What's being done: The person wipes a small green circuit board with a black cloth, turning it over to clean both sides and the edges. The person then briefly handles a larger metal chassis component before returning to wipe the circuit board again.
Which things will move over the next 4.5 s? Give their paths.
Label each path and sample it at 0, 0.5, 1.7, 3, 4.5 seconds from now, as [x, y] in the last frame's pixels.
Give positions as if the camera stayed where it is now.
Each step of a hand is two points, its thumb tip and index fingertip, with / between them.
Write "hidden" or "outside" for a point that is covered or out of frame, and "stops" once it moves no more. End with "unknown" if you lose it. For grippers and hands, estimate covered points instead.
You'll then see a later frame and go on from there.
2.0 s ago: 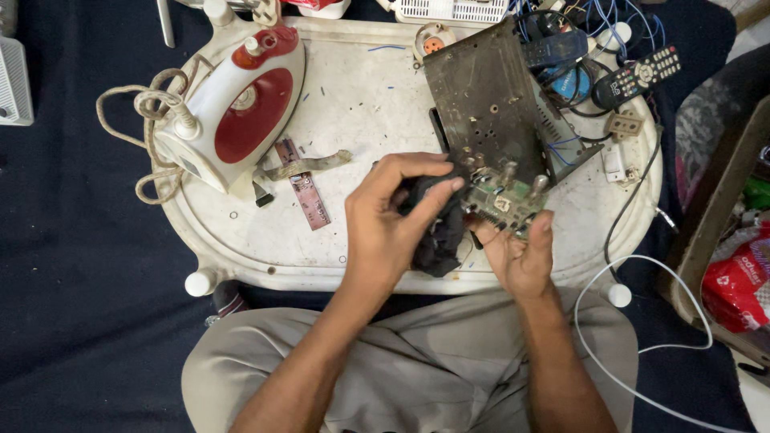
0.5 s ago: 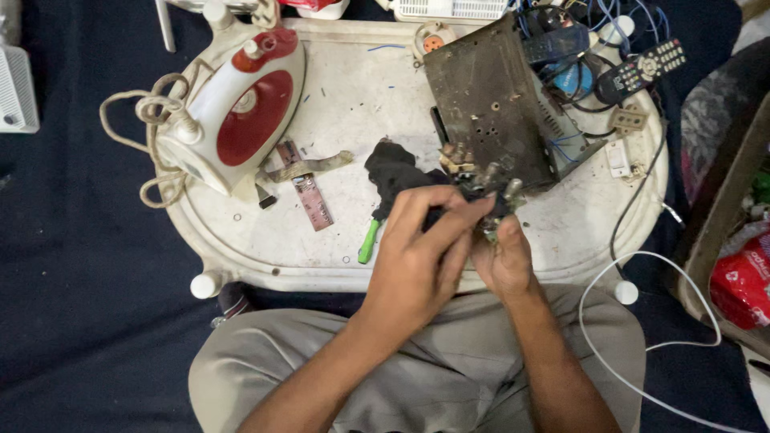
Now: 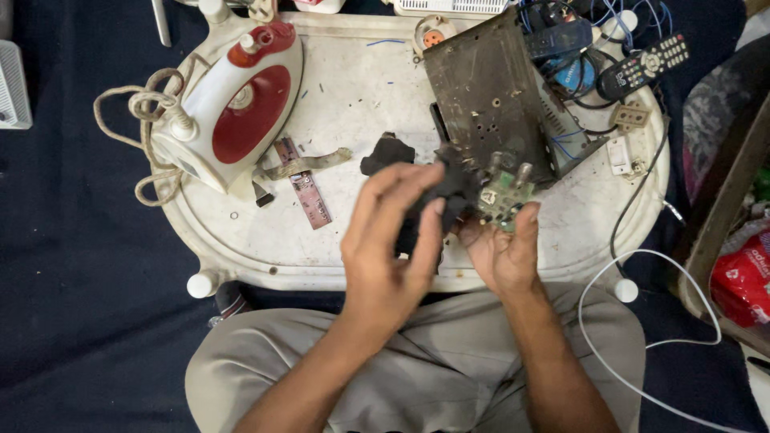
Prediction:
small green circuit board: [500, 196] [498, 195] [488, 189] [497, 181] [496, 178]
black cloth: [423, 198] [407, 188] [405, 188] [386, 193] [425, 196]
left hand: [433, 206]/[429, 174] [459, 223]/[487, 180] [456, 231]/[481, 180] [457, 220]/[477, 186] [459, 214]/[475, 184]
right hand: [536, 214]/[475, 177] [525, 226]/[495, 181] [493, 209]/[494, 173] [516, 193]/[514, 163] [501, 206]/[508, 167]

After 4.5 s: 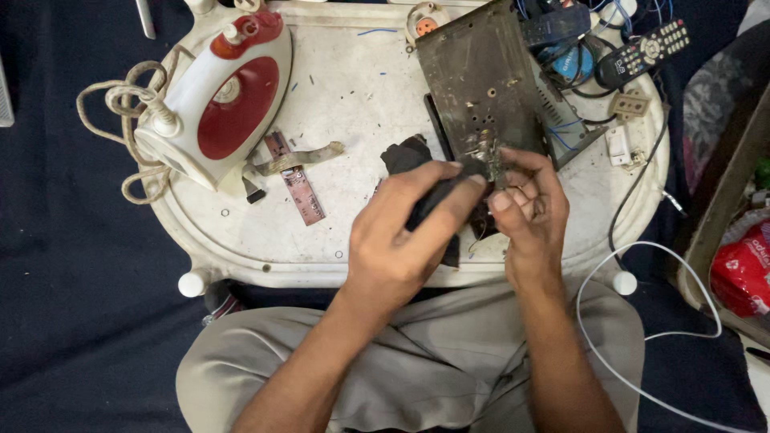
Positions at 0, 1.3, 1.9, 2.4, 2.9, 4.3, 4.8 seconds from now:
small green circuit board: [496, 171] [500, 169] [505, 179] [502, 171] [504, 172] [526, 188] [519, 186]
black cloth: [423, 190] [419, 173] [447, 206] [452, 214] [446, 209] [458, 215] [450, 201]
left hand: [459, 209]/[475, 177] [472, 211]/[483, 179] [452, 176]/[450, 150] [487, 202]/[493, 175] [478, 208]/[485, 180] [462, 182]/[457, 166] [485, 204]/[478, 159]
right hand: [502, 200]/[509, 159] [493, 198]/[516, 153] [541, 196]/[504, 155] [513, 218]/[503, 140] [524, 223]/[503, 152] [560, 202]/[514, 167] [544, 212]/[510, 167]

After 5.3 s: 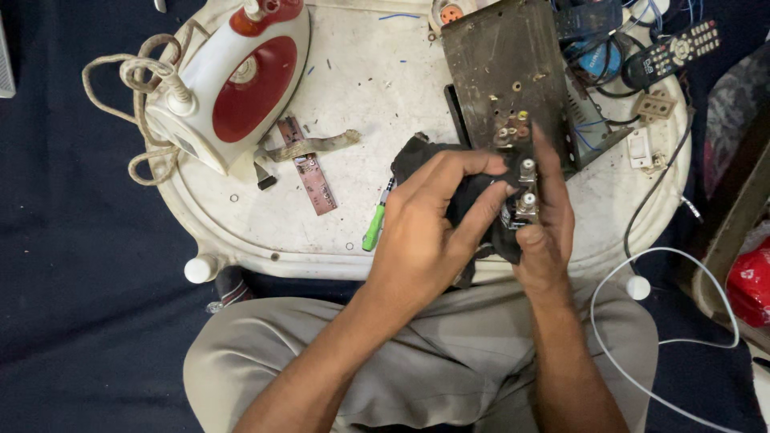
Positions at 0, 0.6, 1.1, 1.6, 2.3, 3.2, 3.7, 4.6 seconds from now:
small green circuit board: [522, 174] [525, 177] [527, 167] [521, 168] [508, 167] [513, 164] [498, 174] [490, 166]
black cloth: [463, 196] [469, 204] [466, 207] [456, 214] [438, 231] [428, 198] [429, 197] [426, 204]
left hand: [504, 190]/[495, 164] [506, 193]/[518, 147] [475, 162]/[461, 155] [462, 153]/[475, 126] [456, 176]/[451, 164] [421, 136]/[420, 125] [469, 173]/[468, 152] [419, 140]/[416, 136]
right hand: [530, 233]/[533, 127] [529, 232]/[531, 132] [544, 223]/[538, 124] [520, 223]/[546, 119] [464, 197]/[556, 128] [463, 200]/[558, 131] [455, 206]/[536, 134] [454, 207]/[522, 128]

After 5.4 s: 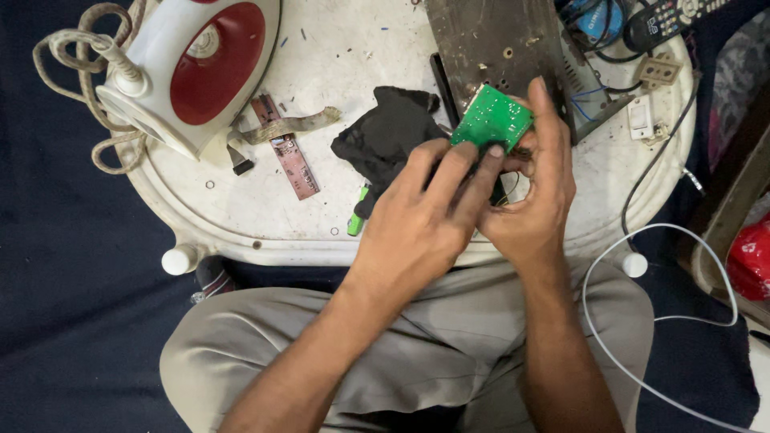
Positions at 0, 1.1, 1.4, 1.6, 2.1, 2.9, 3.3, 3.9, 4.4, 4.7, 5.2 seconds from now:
small green circuit board: [488, 127] [480, 124] [482, 126] [487, 138] [483, 137] [467, 120] [483, 141] [476, 124] [485, 136] [489, 130] [479, 124]
black cloth: [392, 142] [390, 143] [390, 138] [384, 135] [386, 124] [387, 136] [395, 119] [392, 138] [419, 140] [397, 128] [386, 131]
left hand: [466, 201]/[489, 144] [470, 182]/[491, 123] [467, 183]/[486, 128] [456, 172]/[473, 114] [459, 150]/[461, 123] [471, 178]/[491, 123] [448, 142]/[451, 112] [474, 189]/[499, 130] [441, 142]/[450, 122] [462, 152]/[471, 130] [477, 154]/[484, 134]
right hand: [461, 169]/[541, 92] [457, 169]/[549, 98] [444, 182]/[556, 100] [441, 186]/[551, 105] [450, 181]/[550, 100] [448, 176]/[537, 98] [440, 184]/[540, 95] [455, 172]/[541, 100] [448, 179]/[549, 98] [448, 181]/[542, 98] [457, 173]/[524, 97]

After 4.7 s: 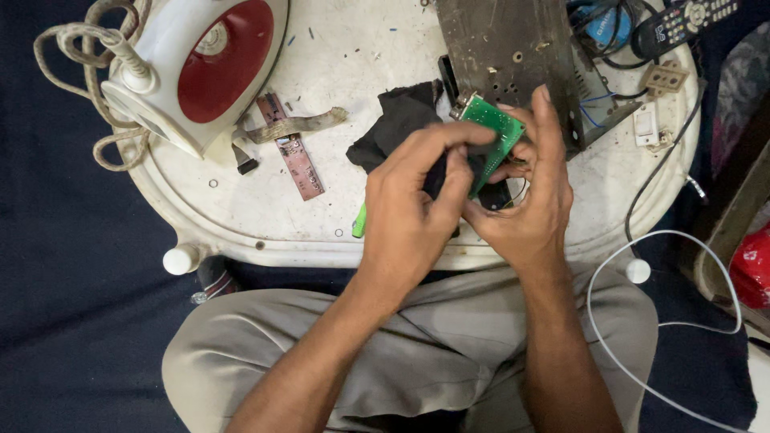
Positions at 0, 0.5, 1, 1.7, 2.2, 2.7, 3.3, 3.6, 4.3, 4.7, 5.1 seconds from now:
small green circuit board: [492, 132] [482, 126] [486, 137] [464, 116] [472, 123] [476, 137] [478, 141] [487, 130] [497, 134] [495, 133] [506, 127]
black cloth: [401, 130] [390, 132] [390, 129] [387, 132] [386, 133] [384, 134] [414, 144] [392, 127] [402, 120] [408, 172] [396, 129]
left hand: [466, 154]/[475, 132] [481, 156]/[488, 137] [480, 147]/[479, 122] [483, 154]/[483, 129] [480, 156]/[482, 132] [461, 144]/[449, 125] [436, 139]/[427, 124] [466, 164]/[466, 143] [444, 151]/[454, 131] [398, 132]/[410, 107] [445, 203]/[479, 152]
right hand: [449, 183]/[547, 101] [459, 175]/[528, 100] [460, 166]/[540, 104] [457, 169]/[541, 106] [446, 175]/[553, 105] [448, 170]/[556, 102] [451, 180]/[548, 95] [456, 173]/[555, 100] [452, 174]/[568, 100] [454, 175]/[574, 103] [467, 173]/[570, 112]

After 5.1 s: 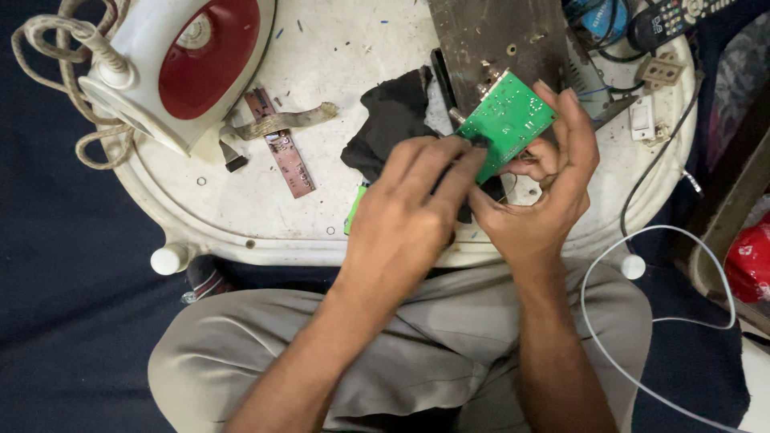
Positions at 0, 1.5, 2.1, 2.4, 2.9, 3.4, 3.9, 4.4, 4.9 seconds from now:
black cloth: [391, 125] [406, 128] [413, 163] [422, 160] [410, 133] [397, 129] [402, 122] [423, 161] [399, 178]
left hand: [442, 201]/[476, 148] [474, 195]/[499, 145] [440, 147]/[424, 140] [452, 154]/[437, 143] [473, 168]/[456, 138] [482, 169]/[481, 144] [476, 156]/[472, 130] [451, 156]/[436, 134] [407, 132]/[398, 126]
right hand: [464, 170]/[569, 107] [463, 170]/[572, 116] [464, 174]/[575, 118] [457, 175]/[572, 117] [466, 174]/[562, 117] [464, 168]/[549, 118] [458, 172]/[543, 124] [456, 175]/[556, 119] [459, 175]/[578, 114]

